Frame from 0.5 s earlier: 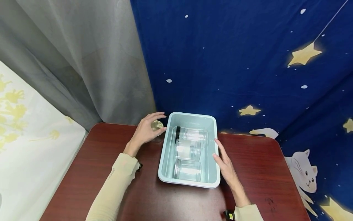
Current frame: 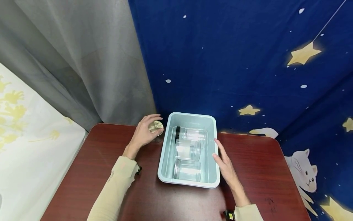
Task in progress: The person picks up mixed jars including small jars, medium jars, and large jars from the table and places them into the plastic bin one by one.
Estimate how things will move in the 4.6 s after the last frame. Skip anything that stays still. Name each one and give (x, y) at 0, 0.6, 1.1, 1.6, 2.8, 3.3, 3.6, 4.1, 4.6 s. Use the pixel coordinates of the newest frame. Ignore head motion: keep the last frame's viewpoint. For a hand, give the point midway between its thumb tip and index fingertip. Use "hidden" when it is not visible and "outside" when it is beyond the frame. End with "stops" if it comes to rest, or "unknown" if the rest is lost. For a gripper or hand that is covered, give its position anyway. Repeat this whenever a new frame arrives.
left hand: (159, 125) (156, 126) (155, 126) (155, 128) (153, 130) stops

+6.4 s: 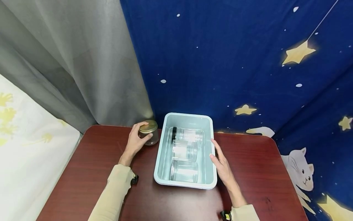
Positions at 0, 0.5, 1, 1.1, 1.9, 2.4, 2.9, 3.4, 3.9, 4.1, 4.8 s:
clear jar with gold lid: (149, 132) (147, 132) (147, 130) (147, 129) (150, 126) (153, 123) (157, 120) (161, 119) (165, 119) (166, 119) (174, 120)
left hand: (147, 129) (144, 129) (143, 126) (143, 125) (146, 122) (150, 119) (155, 118) (160, 117) (165, 116) (167, 116) (176, 118)

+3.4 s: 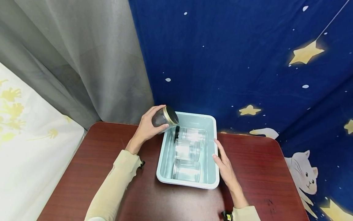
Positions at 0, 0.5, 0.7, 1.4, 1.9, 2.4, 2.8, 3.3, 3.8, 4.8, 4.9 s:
clear jar with gold lid: (164, 118) (168, 117) (170, 117) (178, 119) (181, 121) (181, 123) (184, 126) (185, 128) (187, 129) stops
left hand: (163, 115) (169, 115) (171, 115) (179, 117) (182, 120) (183, 122) (186, 124) (188, 126) (190, 128) stops

